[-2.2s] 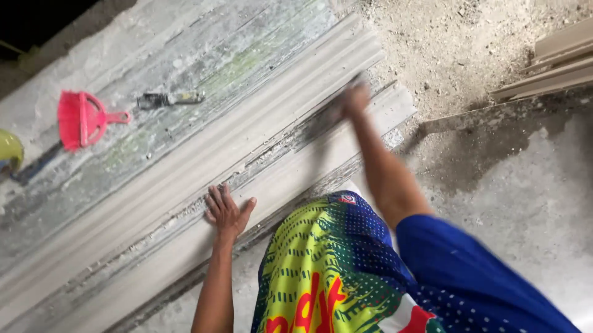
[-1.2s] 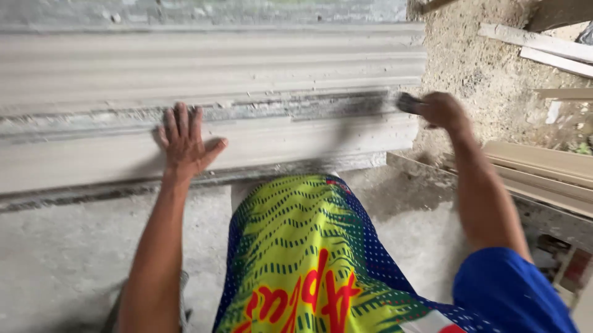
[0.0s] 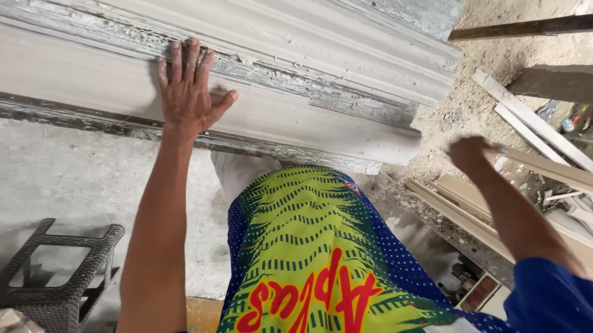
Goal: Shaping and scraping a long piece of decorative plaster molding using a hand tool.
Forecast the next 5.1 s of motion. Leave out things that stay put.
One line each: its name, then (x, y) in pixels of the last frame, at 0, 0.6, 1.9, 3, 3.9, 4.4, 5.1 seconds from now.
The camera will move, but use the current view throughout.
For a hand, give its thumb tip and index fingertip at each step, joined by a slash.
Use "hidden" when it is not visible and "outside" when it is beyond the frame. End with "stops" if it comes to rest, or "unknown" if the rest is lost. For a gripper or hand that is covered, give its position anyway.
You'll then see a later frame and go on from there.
metal hand scraper: (491, 148) (323, 111) (351, 98) (339, 111) (293, 103) (289, 102) (286, 105)
left hand: (236, 90)/(208, 47) (184, 69)/(142, 42) (165, 70)/(115, 61) (165, 68)/(121, 59) (106, 64)/(46, 84) (100, 57)/(46, 78) (99, 57)/(43, 75)
right hand: (453, 149)/(465, 147) (327, 120)/(321, 118) (353, 112)/(354, 106) (342, 115)/(335, 99) (294, 111)/(291, 97) (288, 109)/(283, 95) (281, 108)/(278, 95)

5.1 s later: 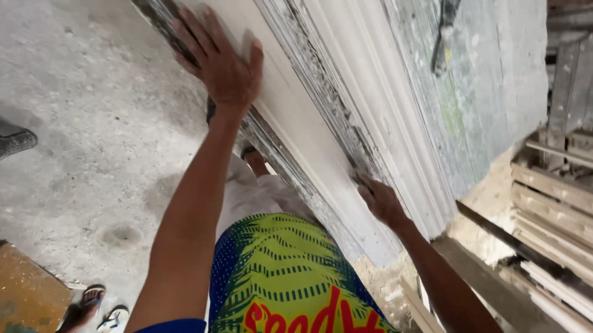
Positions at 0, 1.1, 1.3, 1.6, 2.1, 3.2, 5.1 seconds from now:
metal hand scraper: (358, 178) outside (283, 44) (329, 131) (245, 3) outside hidden
left hand: (256, 36)/(205, 11) (253, 43)/(209, 14) (239, 17)/outside outside outside outside unknown
right hand: (358, 179)/(352, 164) outside (288, 59)/(283, 42) (329, 138)/(325, 121) (239, 3)/outside outside unknown

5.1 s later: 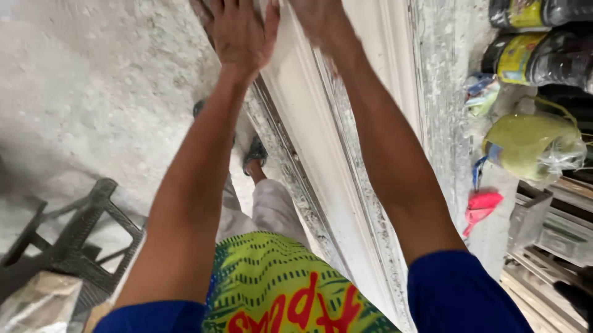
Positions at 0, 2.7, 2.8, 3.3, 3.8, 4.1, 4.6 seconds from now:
right hand: (304, 33)/(304, 23) outside outside outside outside outside outside

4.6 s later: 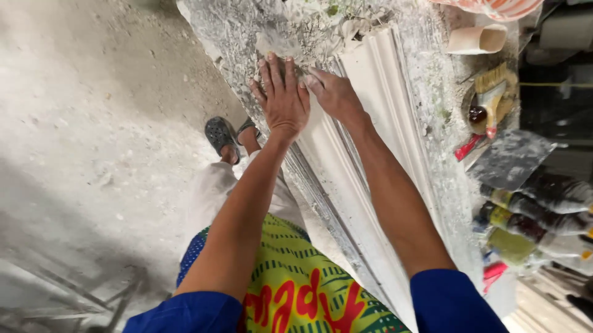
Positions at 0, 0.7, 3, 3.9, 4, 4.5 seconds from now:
metal hand scraper: (311, 80) (357, 172) (173, 20) (275, 155) (278, 150) (302, 142)
left hand: (300, 80)/(283, 55) (298, 87)/(288, 61) outside (317, 88)/(330, 88) (314, 89)/(319, 86) outside
right hand: (310, 84)/(311, 73) (356, 186)/(357, 177) (180, 49)/(191, 56) (284, 150)/(282, 149) (282, 153)/(280, 151) (331, 148)/(321, 141)

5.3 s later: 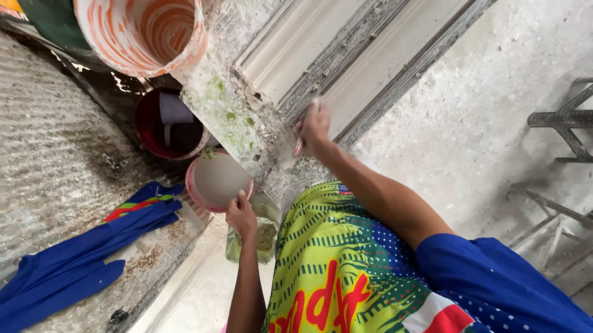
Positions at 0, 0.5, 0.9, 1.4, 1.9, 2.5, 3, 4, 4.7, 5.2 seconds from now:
metal hand scraper: (305, 132) (291, 122) outside (325, 87) outside outside (392, 9) outside outside outside
left hand: (242, 191)/(243, 196) (239, 180)/(222, 172) (251, 181)/(237, 174) (296, 120)/(288, 106) (376, 31)/(362, 19) (389, 22)/(367, 15) (373, 43)/(357, 23) outside outside outside
right hand: (313, 101)/(310, 105) (297, 97)/(304, 97) outside (338, 59)/(346, 56) outside outside outside outside outside outside

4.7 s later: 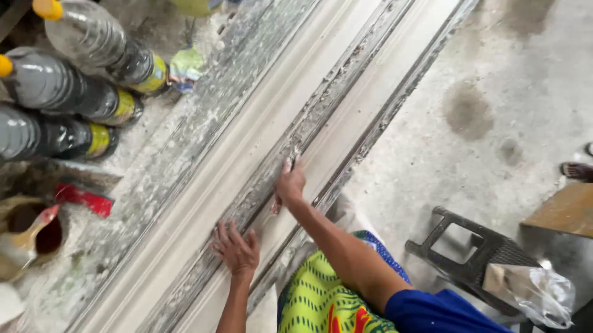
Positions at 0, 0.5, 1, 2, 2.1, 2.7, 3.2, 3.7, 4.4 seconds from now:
metal hand scraper: (287, 176) (412, 15) (342, 113) outside outside outside outside outside outside
left hand: (251, 233)/(230, 225) (325, 134)/(302, 126) (326, 134)/(305, 123) (376, 57)/(350, 55) (392, 34)/(366, 34) (403, 24)/(377, 23) (402, 24)/(378, 22) (400, 30)/(376, 26) (393, 35)/(372, 38)
right hand: (290, 162)/(288, 160) outside/(407, 5) (339, 88)/(340, 90) outside outside outside outside outside outside

